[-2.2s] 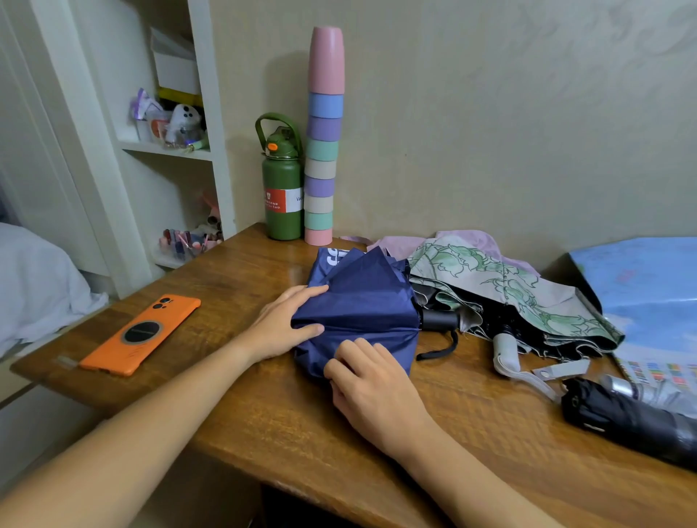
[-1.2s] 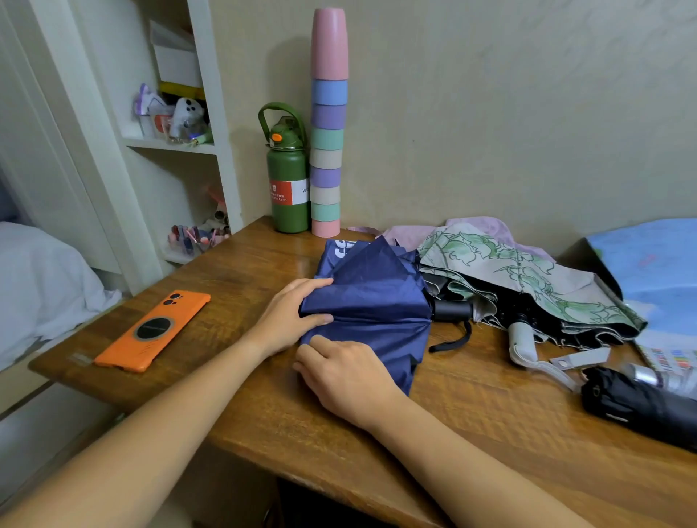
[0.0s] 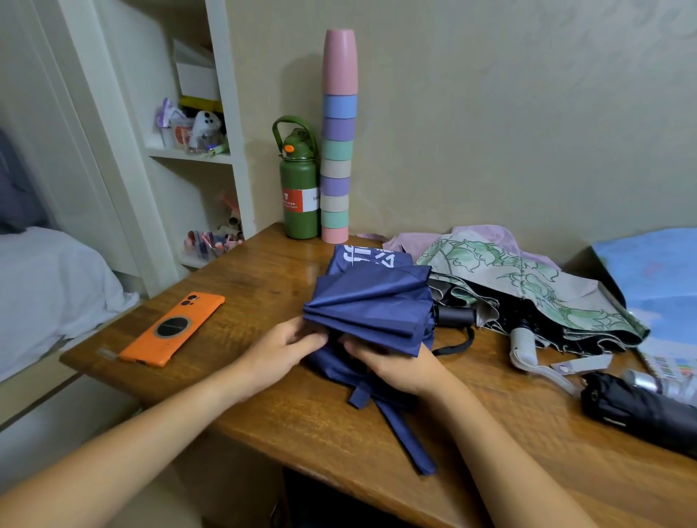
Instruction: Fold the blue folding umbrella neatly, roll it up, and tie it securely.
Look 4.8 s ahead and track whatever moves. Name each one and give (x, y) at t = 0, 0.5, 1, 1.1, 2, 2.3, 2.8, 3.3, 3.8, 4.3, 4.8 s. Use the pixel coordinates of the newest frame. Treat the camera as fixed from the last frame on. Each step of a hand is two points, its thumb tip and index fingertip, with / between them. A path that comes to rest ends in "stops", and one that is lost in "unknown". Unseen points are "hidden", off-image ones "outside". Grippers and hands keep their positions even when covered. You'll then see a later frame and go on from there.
left hand: (324, 337)/(331, 325) (328, 367)/(318, 364) (349, 346)/(329, 348) (372, 344)/(364, 349) (357, 356)/(375, 338) (353, 350)/(370, 336) (363, 361)/(360, 368) (360, 356)/(352, 375) (355, 350)/(358, 327) (343, 340)/(350, 310) (321, 335)/(320, 328)
right hand: (351, 338)/(346, 336) (376, 304)/(368, 314) (380, 312)/(381, 328) (381, 314)/(381, 331) (349, 386)/(385, 397) (360, 391)/(375, 385) (351, 419)/(360, 471) (371, 380)/(370, 391) (373, 396)/(383, 391) (374, 374)/(379, 377) (309, 385)/(331, 368)

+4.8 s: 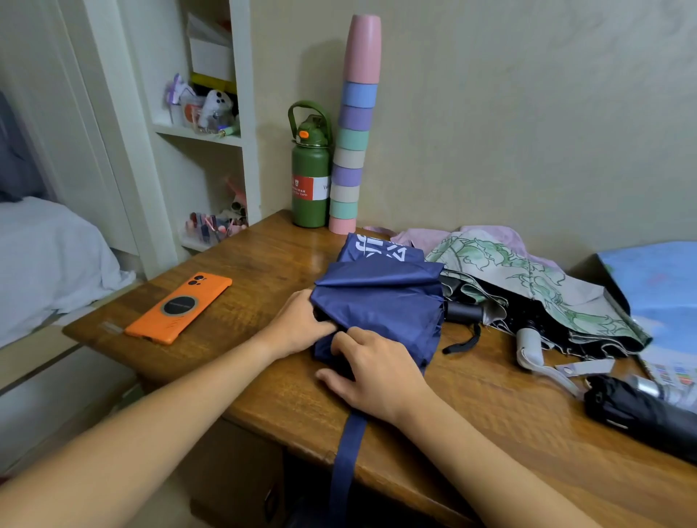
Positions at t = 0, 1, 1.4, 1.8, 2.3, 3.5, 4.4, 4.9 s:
navy blue folding umbrella: (381, 305) (382, 303) (386, 288) (384, 301) (383, 302) (383, 296) (383, 299) (386, 289)
left hand: (330, 323)/(330, 316) (329, 320)/(337, 313) (360, 334)/(367, 314) (344, 308)/(352, 294) (328, 264)/(343, 289) (335, 312)/(358, 290) (341, 320)/(347, 290) (329, 317)/(350, 315)
right hand: (319, 371)/(340, 356) (312, 361)/(312, 352) (364, 353)/(368, 312) (411, 333)/(411, 311) (380, 359)/(381, 359) (362, 350)/(370, 325) (386, 312)/(395, 315) (359, 342)/(364, 303)

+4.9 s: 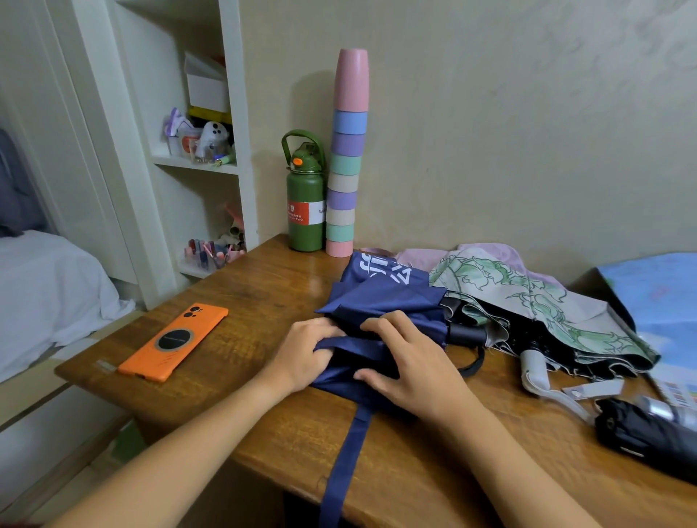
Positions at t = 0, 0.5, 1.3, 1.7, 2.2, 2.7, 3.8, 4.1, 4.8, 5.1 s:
left hand: (327, 346)/(349, 342) (312, 324)/(342, 327) (350, 356)/(353, 321) (331, 331)/(340, 322) (331, 320)/(332, 328) (346, 339)/(333, 339) (332, 316)/(338, 330) (323, 309)/(333, 312) (338, 330)/(343, 314) (360, 357)/(373, 326)
right hand: (358, 372)/(362, 332) (384, 383)/(386, 389) (379, 358)/(388, 317) (356, 385)/(365, 342) (365, 384)/(355, 380) (365, 391)/(352, 384) (402, 360)/(395, 325) (380, 379)/(386, 373) (356, 396)/(349, 394) (352, 395)/(368, 408)

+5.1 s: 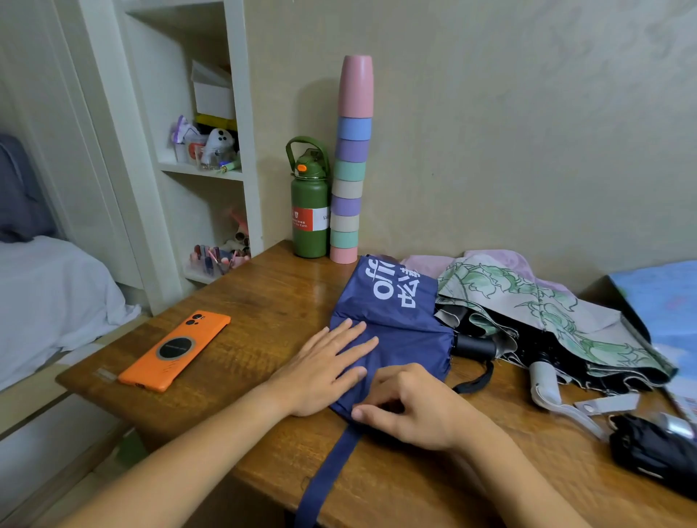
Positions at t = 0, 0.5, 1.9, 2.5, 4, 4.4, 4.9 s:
navy blue folding umbrella: (392, 335) (389, 339) (385, 340) (391, 340) (375, 341) stops
left hand: (363, 368)/(377, 336) (373, 390)/(377, 337) (372, 388)/(374, 339) (373, 387)/(376, 338) (333, 312)/(341, 329) (322, 360)/(348, 324) (332, 348)/(345, 333)
right hand: (354, 409)/(371, 422) (423, 307)/(440, 318) (396, 326)/(410, 288) (419, 321)/(423, 292) (395, 364)/(396, 364) (402, 354)/(398, 356) (402, 356)/(399, 362)

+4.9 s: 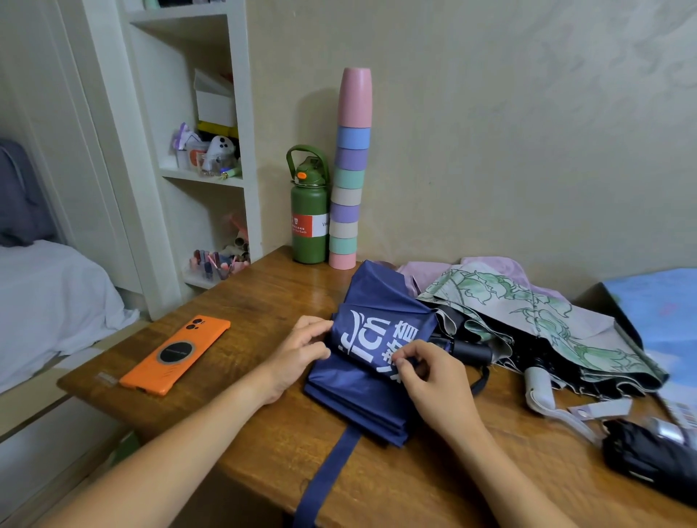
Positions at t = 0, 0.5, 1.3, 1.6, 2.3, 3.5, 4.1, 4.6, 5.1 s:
left hand: (331, 353)/(343, 338) (333, 340)/(336, 347) (325, 338)/(316, 334) (330, 352)/(327, 334) (342, 345)/(335, 317) (369, 385)/(380, 343) (369, 384)/(379, 345) (368, 381)/(367, 345) (347, 337)/(346, 308)
right hand: (400, 361)/(397, 367) (410, 359)/(428, 351) (401, 369)/(416, 387) (399, 406)/(437, 399) (357, 381)/(357, 384) (392, 301)/(408, 315) (380, 297)/(400, 298) (401, 342)/(395, 338) (403, 366)/(400, 358)

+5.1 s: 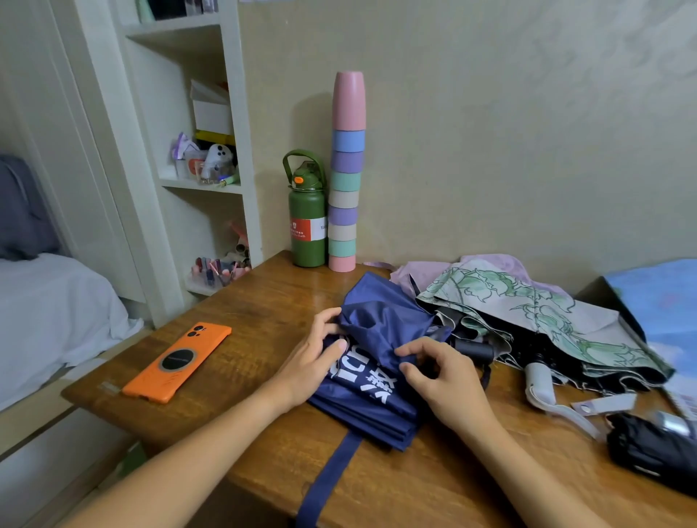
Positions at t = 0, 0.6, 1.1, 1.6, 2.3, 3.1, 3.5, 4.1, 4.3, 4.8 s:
left hand: (346, 339)/(344, 310) (341, 339)/(350, 345) (344, 368)/(351, 361) (335, 343)/(330, 342) (336, 325)/(329, 331) (329, 335)/(332, 329) (337, 343)/(333, 324) (327, 336)/(325, 325) (328, 340)/(323, 323) (334, 347)/(320, 322)
right hand: (403, 366)/(399, 358) (398, 371)/(388, 363) (387, 374)/(387, 390) (405, 357)/(399, 366) (401, 371)/(393, 364) (400, 373)/(396, 356) (403, 375)/(398, 351) (411, 372)/(405, 368) (416, 372)/(410, 368) (403, 408)/(399, 408)

